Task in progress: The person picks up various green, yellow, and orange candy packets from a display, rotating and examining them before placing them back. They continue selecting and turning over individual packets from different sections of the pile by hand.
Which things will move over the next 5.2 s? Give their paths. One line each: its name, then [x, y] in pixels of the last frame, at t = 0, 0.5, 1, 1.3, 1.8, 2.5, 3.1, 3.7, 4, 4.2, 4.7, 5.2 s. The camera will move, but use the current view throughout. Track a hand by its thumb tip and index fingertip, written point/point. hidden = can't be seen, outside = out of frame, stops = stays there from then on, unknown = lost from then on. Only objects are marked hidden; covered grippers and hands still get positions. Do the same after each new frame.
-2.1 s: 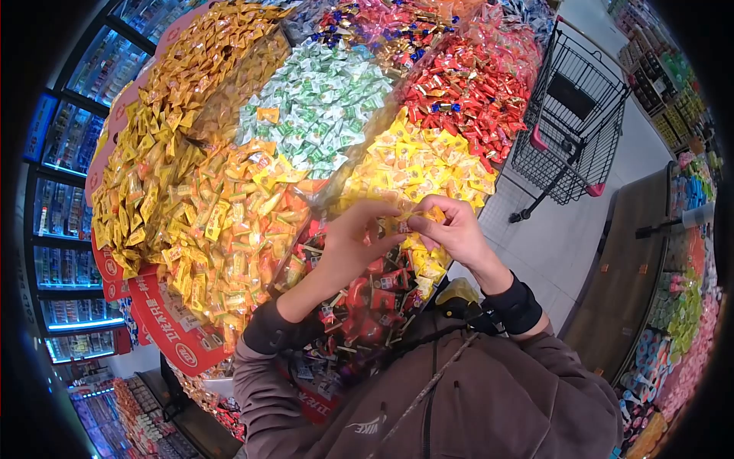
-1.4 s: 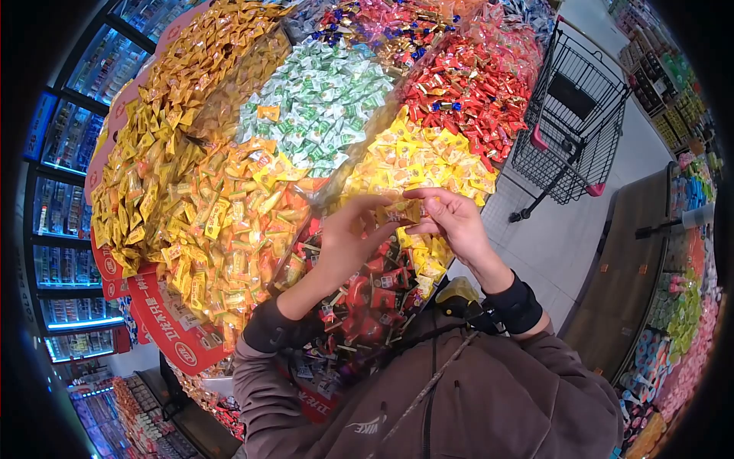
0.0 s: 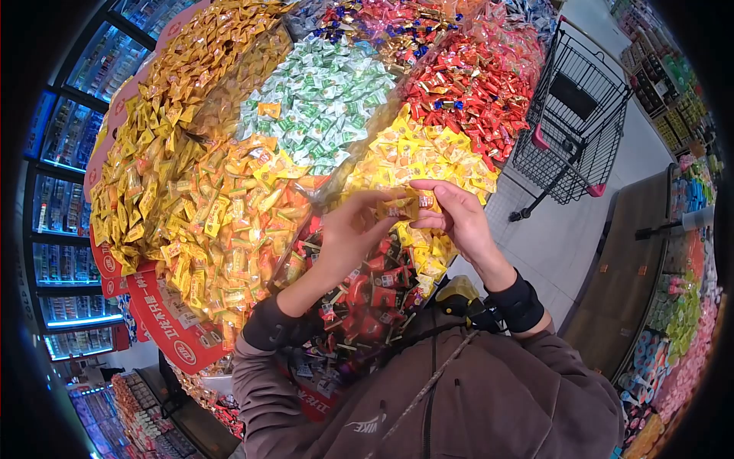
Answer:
small orange candy packet: [411, 205] [413, 211] [419, 214] [418, 208] [311, 65] hidden hidden hidden hidden hidden hidden hidden
small orange candy packet: [268, 110] [268, 110] [268, 110] [268, 110] [268, 110] [268, 110] [272, 111] [266, 137] [264, 137] [256, 103] [422, 212] [399, 216]
left hand: [395, 221]/[389, 199] [394, 229]/[397, 203] [399, 234]/[407, 207] [396, 227]/[411, 204] [303, 80]/[301, 65] [171, 37]/[158, 39] [263, 114]/[265, 102] [259, 145]/[259, 129] [257, 143]/[255, 129] [261, 114]/[258, 115] [405, 213]/[406, 234] [405, 227]/[404, 224]
right hand: [441, 186]/[416, 184] [409, 224]/[398, 197] [411, 226]/[399, 202] [408, 223]/[398, 191] [413, 189]/[396, 175] [422, 157]/[408, 151] [413, 176]/[396, 173] [423, 200]/[404, 199] [428, 212]/[410, 208] [429, 214]/[411, 209] [429, 228]/[424, 204] [432, 215]/[439, 224]

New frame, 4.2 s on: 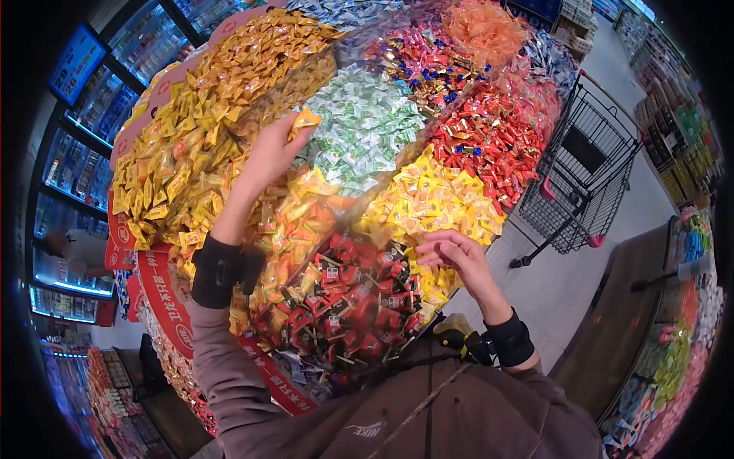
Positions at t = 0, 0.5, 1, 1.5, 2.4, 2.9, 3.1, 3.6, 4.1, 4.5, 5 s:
small orange candy packet: [306, 119] [440, 238] [419, 240] [414, 242] [416, 239] [423, 244] stops
left hand: [311, 131]/[307, 131] [426, 237]/[425, 255] [424, 249]/[423, 247] [416, 249]/[413, 252] [418, 244]/[422, 231] [404, 241]/[416, 222] [402, 248]/[409, 237] [402, 255]/[414, 243] [409, 268]/[427, 259] [411, 266]/[434, 261] [421, 263]/[411, 251]
right hand: [444, 242]/[429, 237] [445, 252]/[443, 231] [449, 242]/[453, 250] [450, 246]/[447, 261] [446, 247]/[441, 245] [449, 244]/[439, 236] [447, 245]/[434, 239] [447, 248]/[433, 238] [449, 246]/[429, 243] [440, 254]/[424, 250] [433, 262]/[434, 245]

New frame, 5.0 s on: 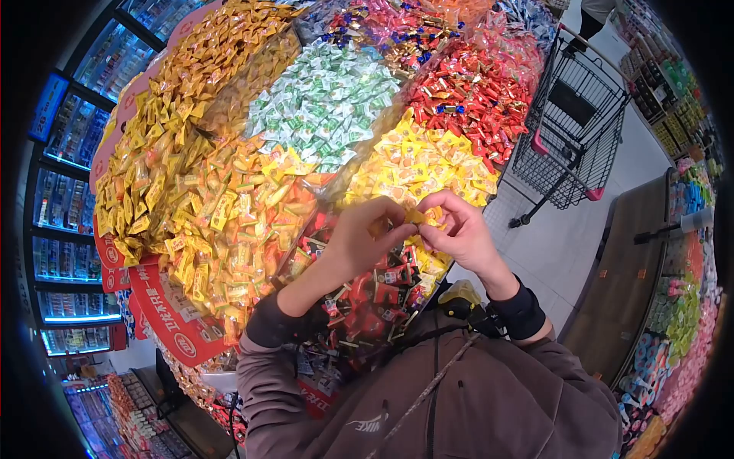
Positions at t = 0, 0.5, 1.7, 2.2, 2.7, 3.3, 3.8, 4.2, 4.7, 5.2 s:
small orange candy packet: [413, 217] [412, 208] [417, 211] [416, 214] [414, 212] [262, 34] hidden hidden hidden hidden
left hand: [410, 233]/[398, 221] [403, 218]/[400, 221] [402, 214]/[402, 214] [407, 215]/[408, 215] [405, 220]/[407, 214] [258, 38]/[255, 45] [197, 19]/[195, 26] [243, 55]/[239, 34] [393, 176]/[401, 169] [388, 193]/[391, 179]
right hand: [423, 230]/[422, 211] [428, 219]/[417, 197] [423, 218]/[424, 206] [430, 216]/[435, 215] [429, 215]/[433, 212] [416, 183]/[409, 177] [437, 162]/[431, 158] [415, 177]/[410, 173] [405, 208]/[399, 201] [465, 182]/[457, 187]

